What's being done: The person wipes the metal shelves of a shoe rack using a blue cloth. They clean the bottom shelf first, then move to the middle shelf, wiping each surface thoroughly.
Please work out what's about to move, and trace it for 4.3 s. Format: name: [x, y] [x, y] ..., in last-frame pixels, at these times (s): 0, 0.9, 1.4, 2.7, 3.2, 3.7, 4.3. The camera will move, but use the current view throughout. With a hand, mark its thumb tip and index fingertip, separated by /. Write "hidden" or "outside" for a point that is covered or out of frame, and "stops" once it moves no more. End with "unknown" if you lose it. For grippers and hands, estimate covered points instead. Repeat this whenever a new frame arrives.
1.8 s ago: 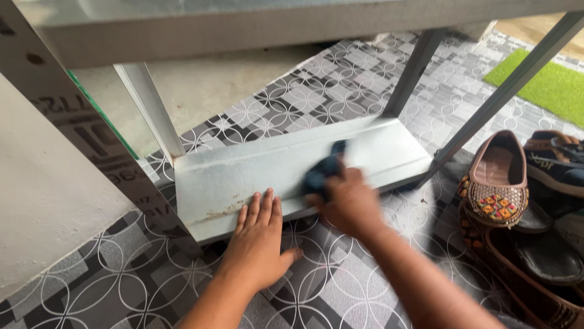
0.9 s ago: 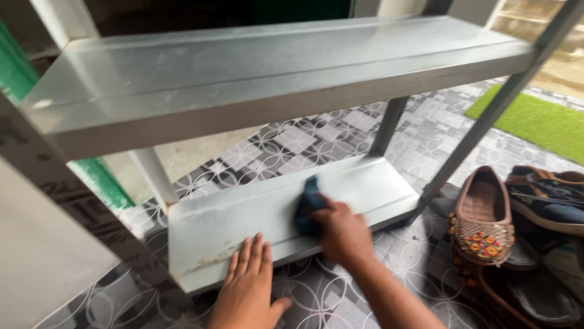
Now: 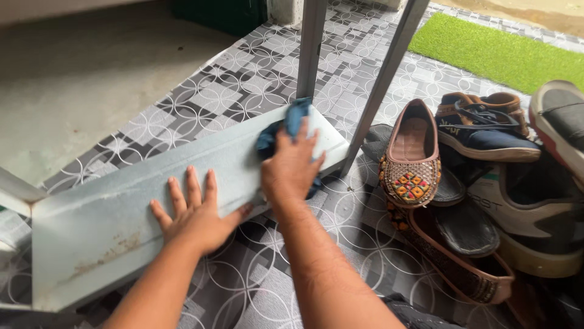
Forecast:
blue cloth: [286, 137] [307, 95] [217, 128] [211, 135] [295, 108] [159, 152] [85, 195]
left hand: [250, 209]/[208, 171] [250, 207]/[208, 168] [252, 209]/[209, 171] [251, 212]/[207, 171] [252, 207]/[210, 169] [167, 239]/[84, 214] [174, 248]/[82, 230]
right hand: [279, 158]/[281, 125] [315, 130]/[317, 110] [258, 140]/[253, 134] [216, 181]/[203, 165] [281, 146]/[277, 123] [170, 206]/[151, 179] [124, 235]/[93, 226]

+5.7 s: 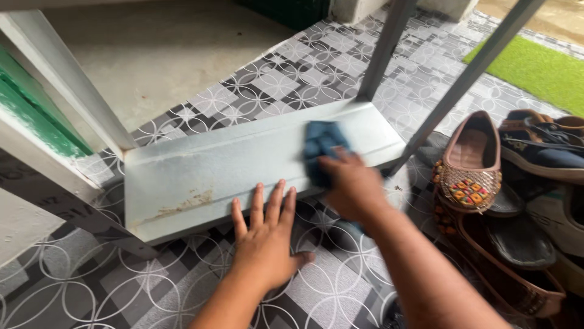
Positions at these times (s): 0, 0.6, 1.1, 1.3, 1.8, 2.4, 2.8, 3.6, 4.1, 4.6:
blue cloth: [325, 154] [322, 155] [378, 158] [332, 139] [370, 130] [396, 135] [297, 152] [316, 279] [293, 265] [290, 182]
left hand: [311, 260]/[290, 187] [315, 262]/[288, 192] [313, 263]/[290, 191] [315, 264]/[293, 193] [310, 261]/[289, 191] [305, 256]/[279, 187] [300, 258]/[275, 189] [244, 322]/[214, 222] [253, 282]/[228, 213] [237, 249]/[196, 198]
right hand: [334, 198]/[321, 157] [339, 186]/[319, 164] [376, 168]/[385, 124] [322, 193]/[315, 149] [349, 180]/[347, 143] [370, 172]/[374, 140] [285, 201]/[274, 182] [330, 270]/[301, 212] [303, 258]/[280, 208] [304, 174]/[306, 132]

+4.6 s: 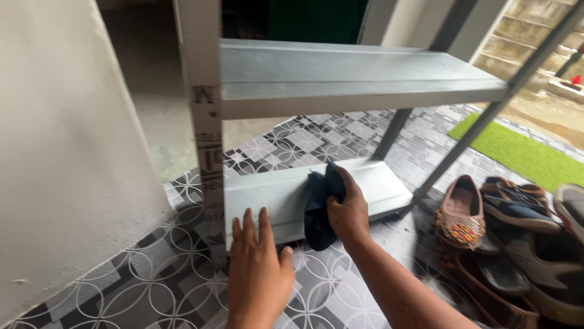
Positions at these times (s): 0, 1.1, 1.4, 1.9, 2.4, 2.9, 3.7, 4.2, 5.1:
blue cloth: [321, 206] [300, 211] [373, 208] [349, 194] [309, 198] [329, 195] [311, 200] [340, 192] [301, 195]
left hand: [288, 249]/[260, 208] [285, 253]/[277, 212] [307, 248]/[292, 211] [304, 258]/[293, 215] stops
right hand: [333, 200]/[337, 169] [328, 237]/[300, 226] [388, 230]/[360, 210] [361, 224]/[340, 205] [311, 232]/[303, 213] [325, 225]/[319, 209] [328, 226]/[310, 215] [343, 217]/[333, 204] [312, 230]/[303, 211]

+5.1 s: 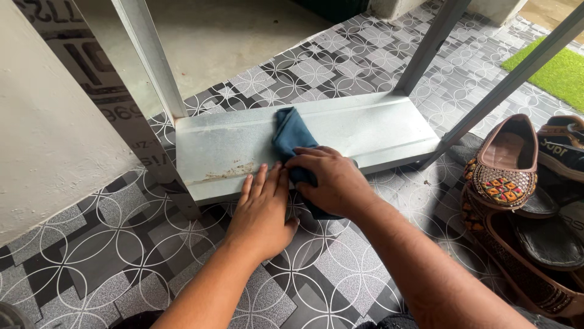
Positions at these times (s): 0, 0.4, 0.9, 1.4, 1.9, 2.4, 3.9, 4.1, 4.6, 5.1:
blue cloth: [294, 143] [379, 139] [373, 126] [387, 109] [369, 107] [411, 100] [363, 99] [401, 100] [308, 113] [243, 126]
left hand: [294, 221]/[281, 167] [297, 218]/[282, 167] [294, 221]/[283, 167] [321, 190]/[303, 154] [346, 186]/[318, 137] [339, 172]/[316, 143] [344, 170]/[320, 136] [350, 168]/[318, 135] [267, 167]/[220, 125] [267, 160]/[218, 124]
right hand: [306, 184]/[296, 162] [374, 166]/[366, 145] [371, 157]/[363, 134] [380, 151]/[370, 125] [356, 147]/[352, 124] [396, 134]/[398, 105] [362, 139]/[352, 103] [377, 136]/[381, 102] [316, 157]/[296, 127] [266, 162]/[246, 128]

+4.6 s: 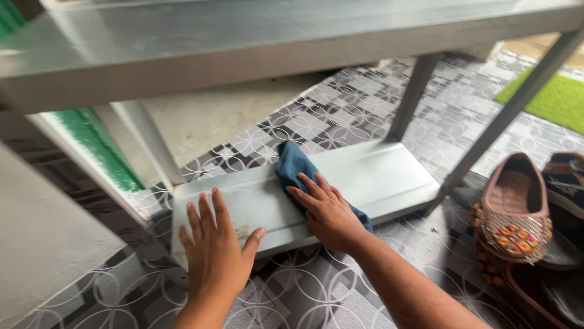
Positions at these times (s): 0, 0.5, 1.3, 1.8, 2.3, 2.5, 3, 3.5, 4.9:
blue cloth: [299, 172] [236, 191] [348, 175] [252, 196] [388, 167] [296, 175] [402, 160] [276, 181] [359, 211]
left hand: [261, 230]/[213, 192] [257, 229]/[208, 196] [268, 236]/[237, 204] [253, 244]/[243, 209] [288, 244]/[275, 211] [290, 245]/[278, 210] [292, 244]/[276, 209] [292, 245]/[274, 211] [326, 231]/[300, 166]
right hand: [311, 215]/[289, 187] [260, 226]/[239, 193] [357, 216]/[348, 179] [277, 235]/[254, 201] [379, 202]/[384, 165] [308, 228]/[296, 184] [390, 190]/[398, 158] [294, 220]/[277, 190] [383, 208]/[388, 151]

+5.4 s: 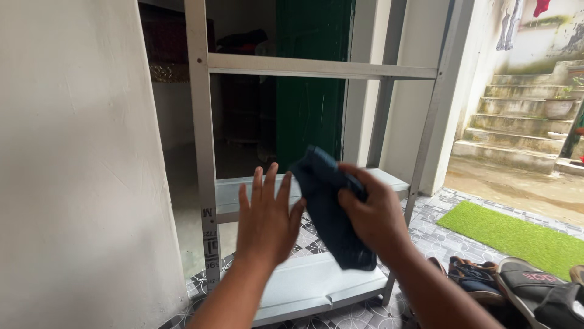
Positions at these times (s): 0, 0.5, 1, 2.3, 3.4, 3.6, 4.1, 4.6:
blue cloth: [332, 208] [310, 156] [299, 173] [312, 172] [311, 174] [304, 171] [297, 173] [316, 174]
left hand: [303, 201]/[286, 175] [281, 163]/[266, 149] [270, 183]/[261, 161] [266, 185]/[263, 180] [274, 174]/[266, 174] [277, 171]/[263, 174] [279, 168]/[260, 173] [280, 170]/[259, 170]
right hand: [340, 194]/[338, 168] [298, 141]/[300, 127] [271, 177]/[276, 168] [283, 178]/[286, 169] [285, 184]/[297, 160] [276, 176]/[289, 164] [276, 174]/[283, 157] [307, 179]/[309, 166]

